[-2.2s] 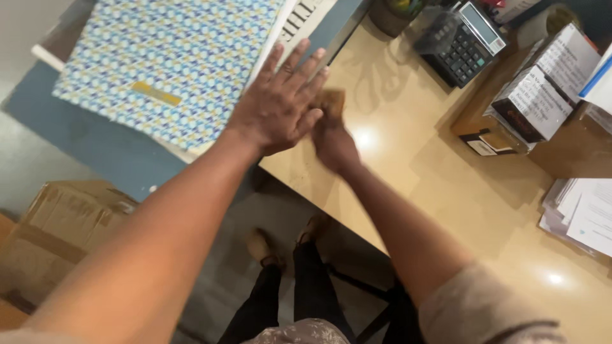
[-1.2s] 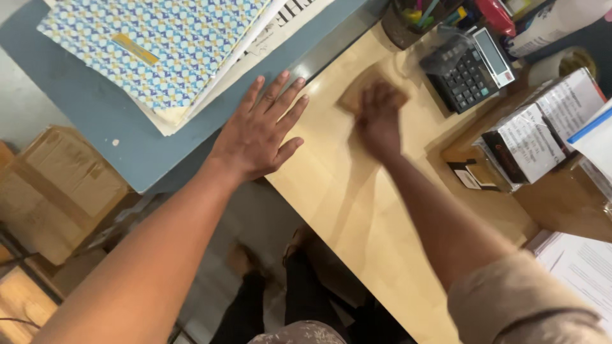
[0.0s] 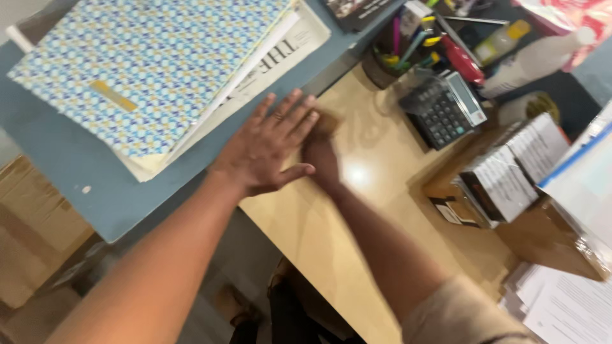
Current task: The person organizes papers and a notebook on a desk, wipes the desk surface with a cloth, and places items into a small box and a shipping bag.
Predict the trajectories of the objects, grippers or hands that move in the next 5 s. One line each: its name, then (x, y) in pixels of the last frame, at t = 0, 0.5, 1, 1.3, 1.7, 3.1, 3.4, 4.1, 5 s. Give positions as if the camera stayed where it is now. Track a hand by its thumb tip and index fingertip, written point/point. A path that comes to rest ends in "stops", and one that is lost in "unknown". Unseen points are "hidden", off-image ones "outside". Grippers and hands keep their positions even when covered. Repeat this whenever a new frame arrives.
brown wiping cloth: (323, 124) (374, 125) (282, 223) (387, 151) (400, 185) (462, 247) (481, 263) (373, 216) (411, 255)
left hand: (314, 169)/(311, 113) (319, 176)/(321, 120) (317, 181)/(322, 125) (332, 193)/(340, 138) (335, 212)/(346, 156) (441, 264)/(461, 209) (411, 256)/(426, 202) (356, 224)/(363, 169) (365, 232)/(375, 178)
right hand: (304, 142)/(308, 117) (382, 142)/(384, 118) (280, 247)/(271, 218) (391, 172)/(394, 153) (391, 203)/(409, 185) (481, 244)/(476, 237) (470, 268)/(477, 260) (376, 231)/(380, 210) (418, 276)/(434, 255)

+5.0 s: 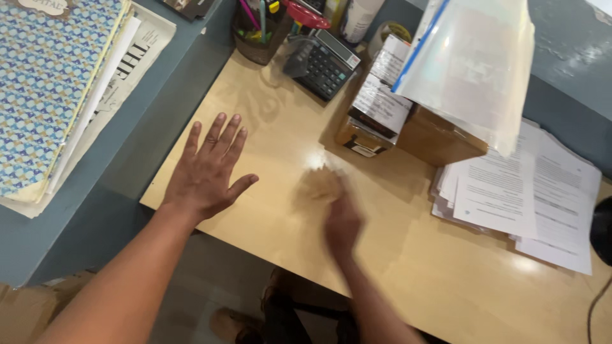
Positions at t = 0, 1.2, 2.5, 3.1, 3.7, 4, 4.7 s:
brown wiping cloth: (321, 185) (298, 245) (257, 93) (201, 190) (251, 210) (315, 108) (298, 124)
left hand: (257, 179)/(244, 129) (282, 210)/(274, 157) (196, 166)/(173, 115) (189, 159)/(166, 103) (193, 150)/(159, 85) (229, 137)/(197, 75) (248, 81)/(247, 28)
right hand: (334, 200)/(338, 176) (297, 270)/(296, 246) (246, 108)/(247, 87) (197, 193)/(188, 187) (258, 209)/(238, 208) (329, 127)/(323, 110) (290, 62)/(301, 58)

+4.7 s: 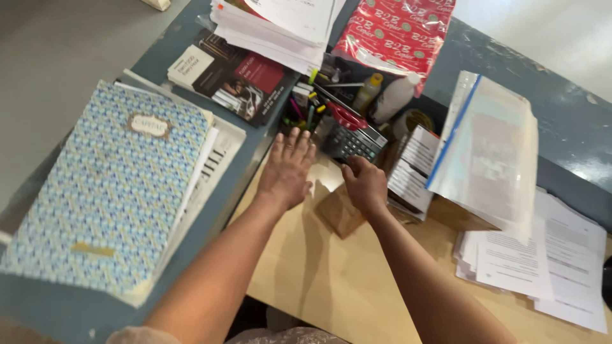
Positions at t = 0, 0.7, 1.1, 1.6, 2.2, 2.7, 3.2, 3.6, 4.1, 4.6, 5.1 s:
small black box with white label: (415, 172) (415, 172) (415, 172) (415, 172) (418, 173) (392, 189) (305, 194) (277, 181) stops
medium cardboard parcel with white label: (396, 194) (396, 194) (396, 194) (396, 194) (396, 194) (396, 194) (396, 194) (396, 194) (402, 185) (398, 201) (367, 177)
left hand: (309, 185)/(310, 144) (303, 168)/(313, 139) (311, 176)/(317, 140) (309, 177)/(313, 150) (406, 189)/(389, 179) (382, 214)/(366, 207) (288, 218)/(271, 206) (271, 212)/(263, 185) (406, 205)/(391, 192) (397, 226)/(390, 210) (354, 216)/(348, 198)
right hand: (343, 167)/(350, 160) (334, 158)/(339, 152) (348, 169)/(352, 163) (364, 204)/(365, 199) (422, 204)/(432, 206) (392, 226)/(408, 219) (298, 233)/(322, 206) (275, 231)/(291, 197) (421, 209)/(433, 215) (405, 237)/(421, 228) (363, 230)/(388, 221)

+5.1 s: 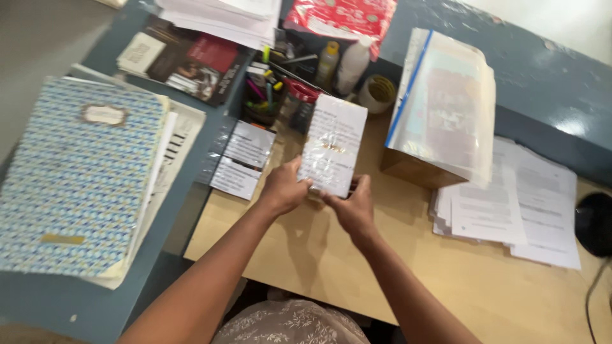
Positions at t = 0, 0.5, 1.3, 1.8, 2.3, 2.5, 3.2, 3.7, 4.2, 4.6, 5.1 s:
medium cardboard parcel with white label: (332, 145) (268, 157) (236, 159) (237, 140) stops
clear plastic folders with blue spine: (445, 107) (445, 107) (445, 107) (453, 90) (454, 99) (459, 97) (514, 69) (550, 54) (521, 78) (515, 67) (527, 53)
narrow taped cardboard parcel: hidden hidden hidden hidden hidden hidden (503, 36) (503, 36) (503, 36) (481, 61) (465, 80)
left hand: (311, 181)/(305, 165) (238, 192)/(237, 175) (250, 175)/(238, 175) (418, 101)/(392, 98) (427, 111)/(405, 96) (430, 111)/(410, 96) (482, 81)/(466, 52) (515, 46)/(502, 25) (455, 63)/(424, 31) (453, 86)/(419, 87) (453, 93)/(423, 78)
right hand: (322, 193)/(346, 183) (253, 203)/(280, 191) (257, 197)/(271, 181) (490, 113)/(512, 115) (473, 119)/(473, 120) (482, 116)/(473, 117) (532, 105)/(519, 105) (559, 87)/(565, 85) (541, 97)/(562, 91) (538, 92)/(569, 91) (473, 87)/(452, 96)

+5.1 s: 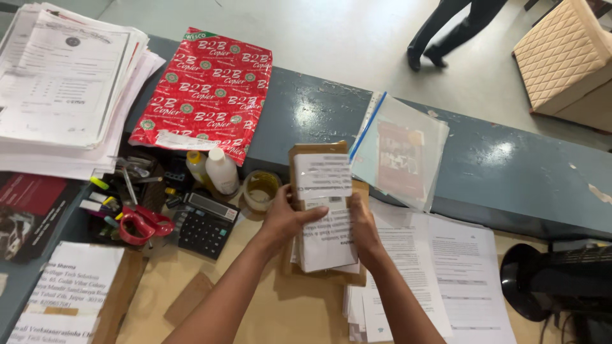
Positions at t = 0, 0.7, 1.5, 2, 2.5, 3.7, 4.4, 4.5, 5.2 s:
brown wiping cloth: (190, 299) (190, 299) (190, 299) (190, 299) hidden (208, 303) (226, 304) stops
narrow taped cardboard parcel: (324, 206) (330, 149) (289, 109) stops
large cardboard box: (330, 268) (330, 268) (330, 268) (332, 239) (387, 152) (364, 117) stops
black calculator: (206, 226) (206, 226) (206, 226) (206, 226) (206, 226) (206, 228) (213, 229) (217, 231) (220, 227)
left hand: (326, 211)/(301, 186) (326, 160)/(294, 140) (290, 145)/(273, 123) (318, 237)/(299, 225) (388, 158)/(339, 134) (203, 252)/(172, 232) (192, 245)/(170, 223) (192, 249)/(165, 225) (200, 243)/(175, 221)
right hand: (353, 194)/(340, 198) (345, 172)/(359, 156) (326, 141)/(338, 139) (345, 229)/(360, 229) (408, 144)/(443, 146) outside/(181, 304) (224, 233)/(230, 234) (231, 233)/(236, 234) (220, 239)/(240, 228)

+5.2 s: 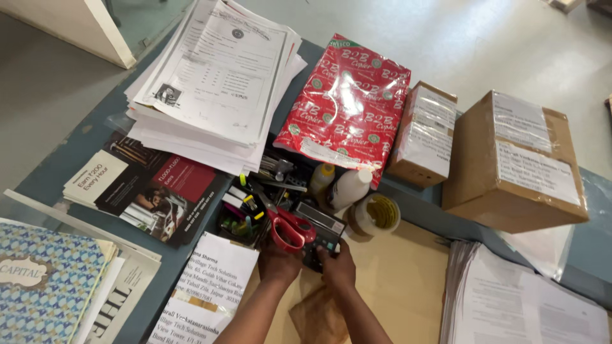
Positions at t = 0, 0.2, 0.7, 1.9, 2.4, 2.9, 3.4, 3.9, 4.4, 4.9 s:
black calculator: (318, 235) (314, 236) (322, 241) (354, 115) (347, 121) (347, 121) (347, 121) (347, 121) hidden hidden
black calculator: hidden hidden hidden (312, 236) (312, 234) (312, 233) (315, 242) (400, 194) (347, 116) (348, 119)
left hand: (302, 249)/(280, 222) (297, 241)/(280, 224) (306, 263)/(292, 247) (335, 117)/(321, 116) (344, 161)/(335, 147) (313, 232)/(307, 220) (301, 237)/(287, 223) (296, 256)/(282, 225) (275, 250)/(274, 229) (339, 262)/(340, 258)
right hand: (319, 248)/(335, 239) (320, 243)/(331, 241) (340, 243)/(334, 243) (375, 121)/(369, 125) (391, 166)/(402, 160) (325, 250)/(330, 243) (337, 237)/(328, 241) (451, 186)/(430, 192) (371, 109)/(371, 108) (397, 233)/(395, 225)

